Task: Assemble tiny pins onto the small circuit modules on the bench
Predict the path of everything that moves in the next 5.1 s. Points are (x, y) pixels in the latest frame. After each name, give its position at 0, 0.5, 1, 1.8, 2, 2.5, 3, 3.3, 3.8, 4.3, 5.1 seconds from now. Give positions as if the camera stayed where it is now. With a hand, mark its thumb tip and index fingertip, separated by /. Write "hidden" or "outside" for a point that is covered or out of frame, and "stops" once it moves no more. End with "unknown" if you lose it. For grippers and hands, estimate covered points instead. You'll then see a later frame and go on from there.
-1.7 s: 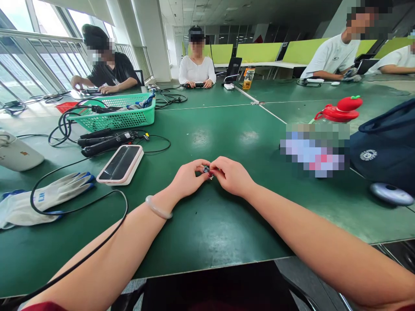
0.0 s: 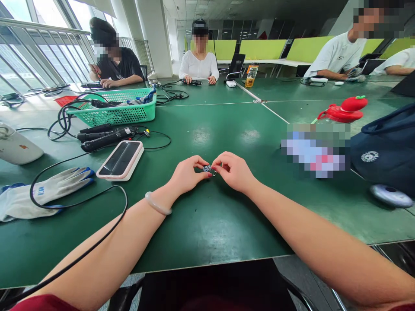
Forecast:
left hand: (212, 174)/(208, 167) (214, 176)/(209, 169) (210, 174)/(207, 166) (207, 171)/(204, 165) (206, 172)/(205, 165) (211, 173)/(207, 167) (213, 171)/(206, 165) (211, 164)/(206, 162) (213, 167)/(206, 163) (213, 172)/(208, 165) (214, 177)/(209, 171)
right hand: (214, 166)/(213, 170) (212, 169)/(212, 171) (214, 167)/(215, 170) (212, 169)/(212, 172) (212, 167)/(213, 171) (215, 164)/(208, 165) (213, 165)/(209, 167) (216, 163)/(206, 161) (216, 173)/(214, 177) (216, 172)/(215, 174) (215, 167)/(212, 171)

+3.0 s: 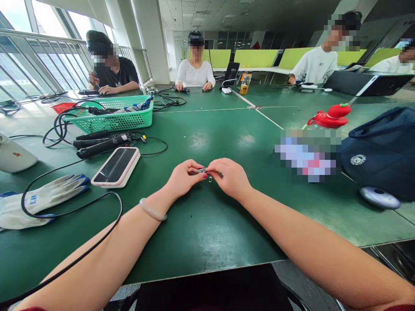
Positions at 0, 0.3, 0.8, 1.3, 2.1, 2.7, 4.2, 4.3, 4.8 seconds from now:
right hand: (209, 171)/(205, 172) (211, 169)/(202, 167) (212, 178)/(210, 182) (212, 177)/(211, 179) (211, 172)/(208, 176) (209, 174)/(207, 171) (213, 171)/(211, 172) (214, 171)/(211, 172) (211, 176)/(208, 174)

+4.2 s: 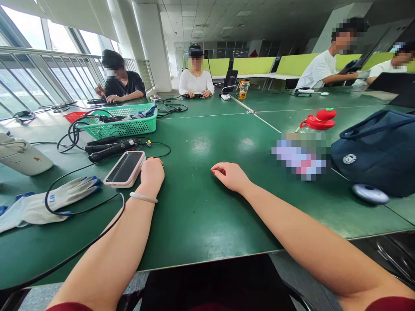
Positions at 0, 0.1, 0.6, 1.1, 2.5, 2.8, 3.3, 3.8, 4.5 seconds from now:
right hand: (213, 171)/(212, 173) (214, 171)/(211, 173) (211, 177)/(209, 175) (205, 183)/(203, 176) (210, 173)/(208, 172) (208, 170)/(209, 169) (208, 173)/(208, 168) (209, 172)/(208, 168) (210, 171)/(204, 163)

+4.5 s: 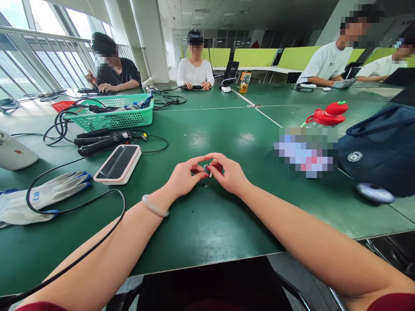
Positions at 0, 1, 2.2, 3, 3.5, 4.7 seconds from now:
small blue circuit module: (207, 169) (193, 166) (199, 167) (205, 172) (205, 172) (201, 170)
left hand: (208, 174)/(208, 158) (198, 169)/(204, 157) (201, 171)/(203, 166) (209, 177)/(208, 170) (210, 178)/(208, 170) (203, 174)/(203, 168)
right hand: (210, 167)/(204, 159) (215, 165)/(207, 159) (214, 174)/(213, 176) (208, 169)/(209, 172) (206, 172)/(210, 172) (207, 175)/(207, 179)

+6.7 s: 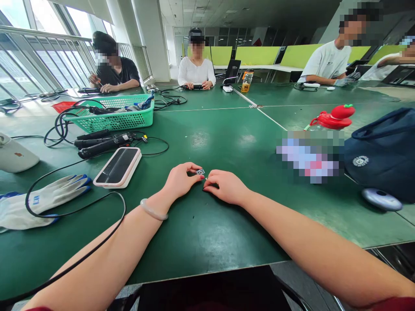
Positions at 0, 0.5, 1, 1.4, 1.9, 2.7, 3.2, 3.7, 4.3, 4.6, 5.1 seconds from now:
left hand: (203, 176)/(202, 170) (203, 175)/(202, 169) (207, 175)/(205, 168) (209, 175)/(208, 169) (211, 176)/(210, 170) (206, 166)/(206, 162) (208, 169)/(209, 165) (210, 172)/(210, 168) (210, 177)/(209, 170) stops
right hand: (205, 188)/(205, 189) (206, 185)/(206, 187) (214, 169)/(213, 171) (213, 170)/(207, 172) (211, 173)/(208, 175) (212, 178)/(207, 170) (211, 179)/(213, 183) (213, 175)/(213, 179) (217, 168)/(216, 171) (212, 171)/(210, 175) (212, 171)/(209, 172)

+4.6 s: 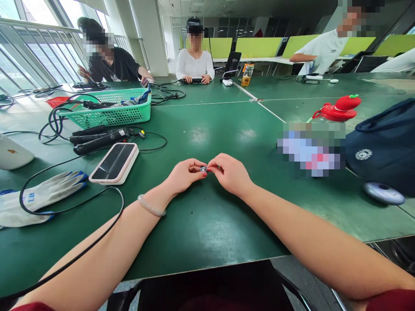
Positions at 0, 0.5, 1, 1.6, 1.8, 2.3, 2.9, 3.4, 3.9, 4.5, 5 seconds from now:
left hand: (211, 175)/(207, 168) (210, 174)/(208, 168) (207, 166)/(208, 159) (183, 162)/(187, 157) (156, 158)/(159, 155) (147, 160)/(151, 158) (150, 157)/(154, 153) (200, 166)/(206, 160) (195, 167)/(201, 165) (204, 175)/(210, 165) (201, 174)/(205, 163)
right hand: (210, 167)/(208, 171) (211, 167)/(207, 168) (205, 171)/(207, 169) (205, 173)/(205, 170) (212, 168)/(210, 166) (212, 170)/(210, 170) (212, 171)/(209, 170) (207, 178)/(206, 171) (205, 178)/(204, 177) (207, 170)/(207, 172) (209, 169)/(209, 171)

